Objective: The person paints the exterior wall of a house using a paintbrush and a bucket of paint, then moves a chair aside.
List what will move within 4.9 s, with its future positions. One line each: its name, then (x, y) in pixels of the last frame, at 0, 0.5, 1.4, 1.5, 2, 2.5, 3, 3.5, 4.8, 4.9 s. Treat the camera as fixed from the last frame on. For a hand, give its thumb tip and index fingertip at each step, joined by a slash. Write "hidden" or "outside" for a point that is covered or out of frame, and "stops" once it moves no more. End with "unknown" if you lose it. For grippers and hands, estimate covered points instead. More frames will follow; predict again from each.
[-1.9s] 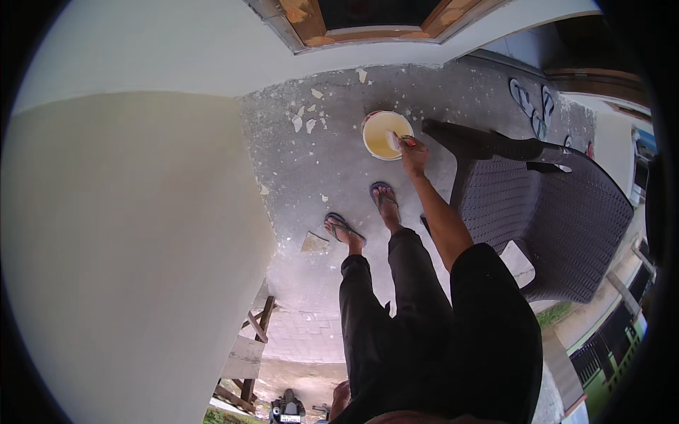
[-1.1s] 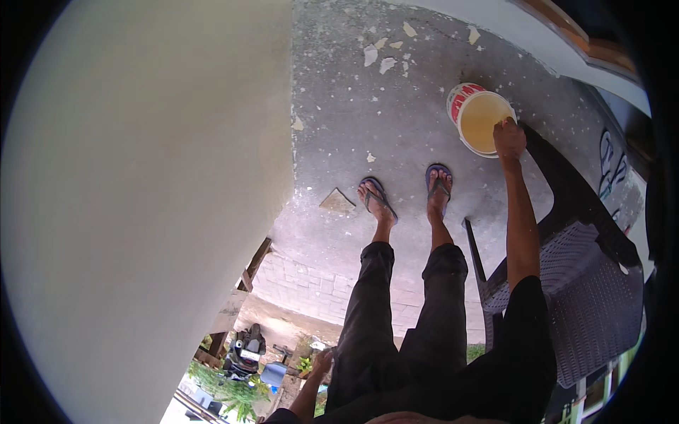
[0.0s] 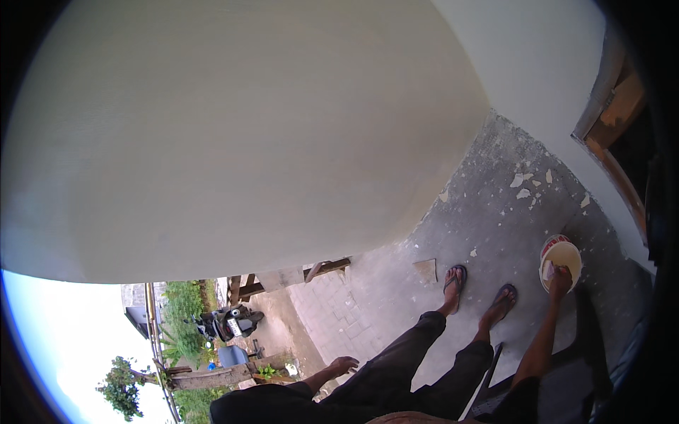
paintbrush with red-tipped handle: (552, 271) (557, 286) (436, 226) (394, 211) (416, 200) (359, 206) (289, 227) (412, 234) (318, 234) (306, 240)
left hand: (355, 362)/(359, 362) (357, 362)/(361, 362) (337, 366)/(342, 366) (333, 358)/(337, 359) (303, 364)/(307, 365) (301, 360)/(305, 360) (302, 364)/(307, 365) (305, 374)/(309, 375) (307, 368)/(312, 368) (308, 367)/(313, 367)
right hand: (557, 265)/(560, 266) (557, 287)/(562, 287) (452, 234)/(453, 228) (410, 217)/(410, 211) (420, 201)/(421, 200) (374, 211)/(374, 205) (301, 234)/(306, 225) (416, 233)/(415, 232) (319, 239)/(323, 232) (312, 243)/(315, 236)

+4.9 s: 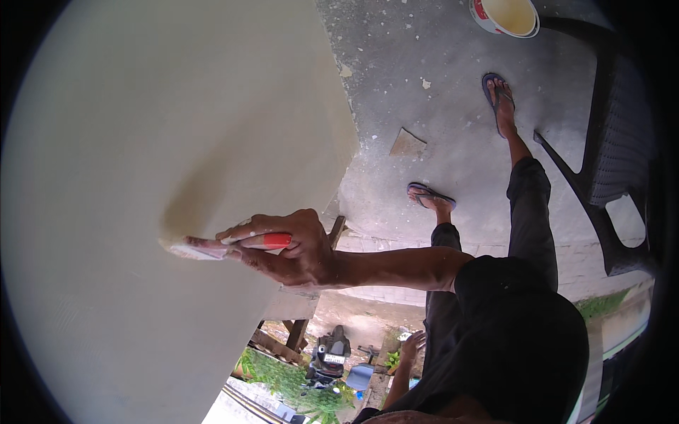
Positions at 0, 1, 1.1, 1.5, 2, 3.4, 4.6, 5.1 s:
paintbrush with red-tipped handle: (223, 248) (516, 18) (509, 17) (508, 16) (506, 16) (341, 192) (253, 342) (314, 262)
left hand: (417, 336)/(421, 330) (424, 267)/(423, 254) (428, 266)/(427, 252) (435, 275)/(432, 262) (438, 275)/(433, 262) (403, 335)/(403, 327) (362, 338)/(364, 328) (364, 341)/(368, 333)
right hand: (235, 244)/(226, 232) (514, 11)/(518, 13) (504, 12)/(510, 13) (507, 12)/(512, 15) (502, 8)/(507, 7) (350, 195)/(349, 190) (276, 335)/(269, 325) (313, 262)/(313, 258)

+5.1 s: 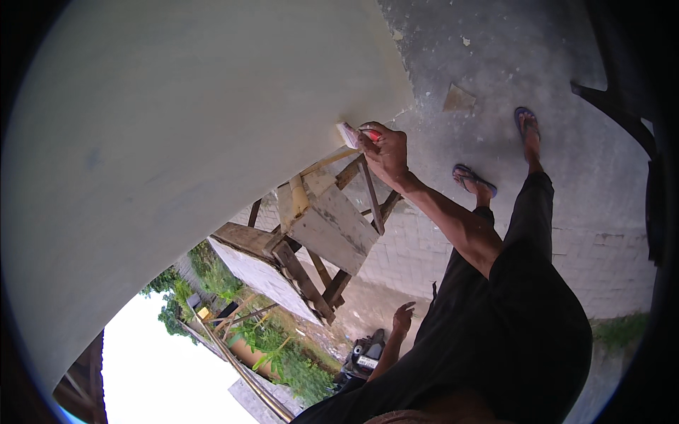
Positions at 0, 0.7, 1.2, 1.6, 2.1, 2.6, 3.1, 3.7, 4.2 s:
paintbrush with red-tipped handle: (358, 136) (284, 177) (360, 123) (372, 129) (418, 108) (355, 123) (402, 108) (422, 101) (535, 39)
left hand: (407, 310)/(413, 301) (410, 307)/(412, 298) (403, 312)/(409, 302) (407, 316)/(413, 309) (413, 318)/(419, 309) (413, 312)/(418, 304) (420, 320)/(421, 313) (428, 309)/(433, 300) (425, 272)/(427, 264)
right hand: (357, 135)/(358, 133) (296, 174)/(296, 167) (377, 117)/(375, 115) (384, 128)/(383, 126) (414, 107)/(415, 108) (377, 116)/(372, 112) (402, 108)/(401, 108) (424, 97)/(424, 98) (541, 38)/(542, 38)

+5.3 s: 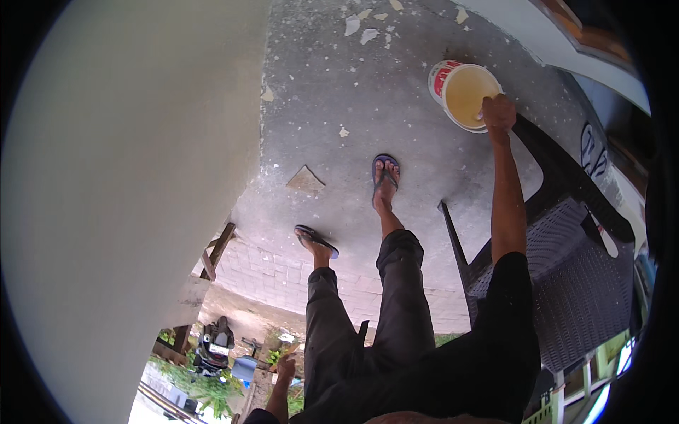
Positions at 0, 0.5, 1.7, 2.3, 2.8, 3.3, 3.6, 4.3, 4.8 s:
paintbrush with red-tipped handle: (485, 112) (491, 101) (205, 250) (163, 347) (266, 194) (207, 249) (277, 188) (274, 194) (160, 337)
left hand: (302, 356)/(300, 351) (293, 344)/(295, 338) (272, 335)/(273, 329) (270, 348)/(274, 342) (282, 353)/(284, 348) (279, 355)/(280, 349) (284, 357)/(284, 352) (284, 356)/(284, 351) (283, 349)/(285, 342)
right hand: (496, 98)/(500, 102) (497, 93)/(496, 99) (222, 249)/(219, 242) (170, 346)/(167, 339) (267, 190)/(266, 188) (222, 244)/(219, 238) (276, 186)/(276, 186) (271, 194)/(272, 193) (171, 329)/(167, 319)

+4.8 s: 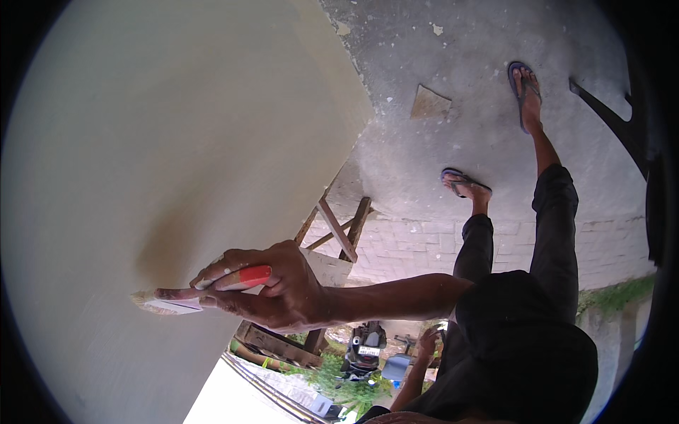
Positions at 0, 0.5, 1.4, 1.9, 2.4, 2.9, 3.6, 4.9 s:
paintbrush with red-tipped handle: (197, 297) (377, 110) (377, 125) (637, 131) (643, 232) hidden hidden hidden
left hand: (437, 335)/(438, 326) (444, 342)/(443, 336) (437, 327)/(439, 314) (428, 292)/(431, 282) (391, 269)/(392, 262) (446, 263)/(448, 259) (444, 262)/(447, 247) (472, 287)/(475, 275)
right hand: (225, 285)/(214, 262) (376, 104)/(378, 104) (388, 115)/(389, 115) unknown

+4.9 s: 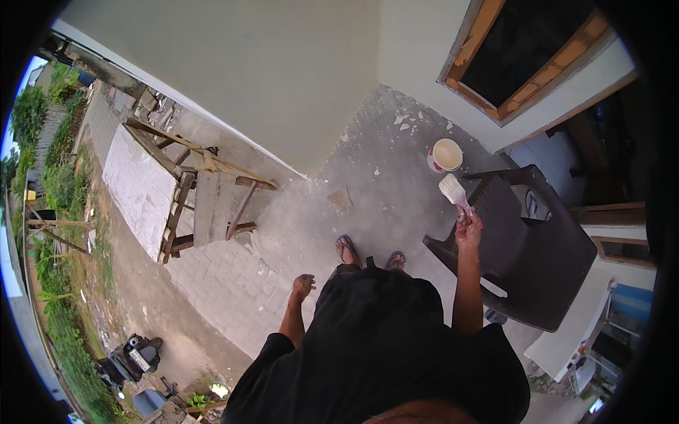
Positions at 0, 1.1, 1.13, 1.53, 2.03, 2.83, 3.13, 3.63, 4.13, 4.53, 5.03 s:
paintbrush with red-tipped handle: (462, 201) (451, 161) (449, 161) (456, 162) (443, 158) (380, 168) (331, 182) (326, 179) (326, 183) (316, 174) (319, 177)
left hand: (311, 277)/(315, 276) (351, 238)/(351, 228) (358, 235)/(357, 225) (354, 240)/(353, 230) (340, 239)/(340, 233) (348, 242)/(349, 235) (348, 249)/(348, 248) (342, 246)/(342, 245) (344, 257)/(342, 255) stops
right hand: (474, 207)/(472, 207) (446, 158)/(450, 161) (446, 158)/(450, 161) (454, 158)/(458, 162) (442, 154)/(445, 154) (386, 168)/(387, 169) (334, 183)/(334, 184) (329, 181)/(328, 181) (329, 186)/(328, 186) (316, 176)/(317, 175) (319, 179)/(320, 179)

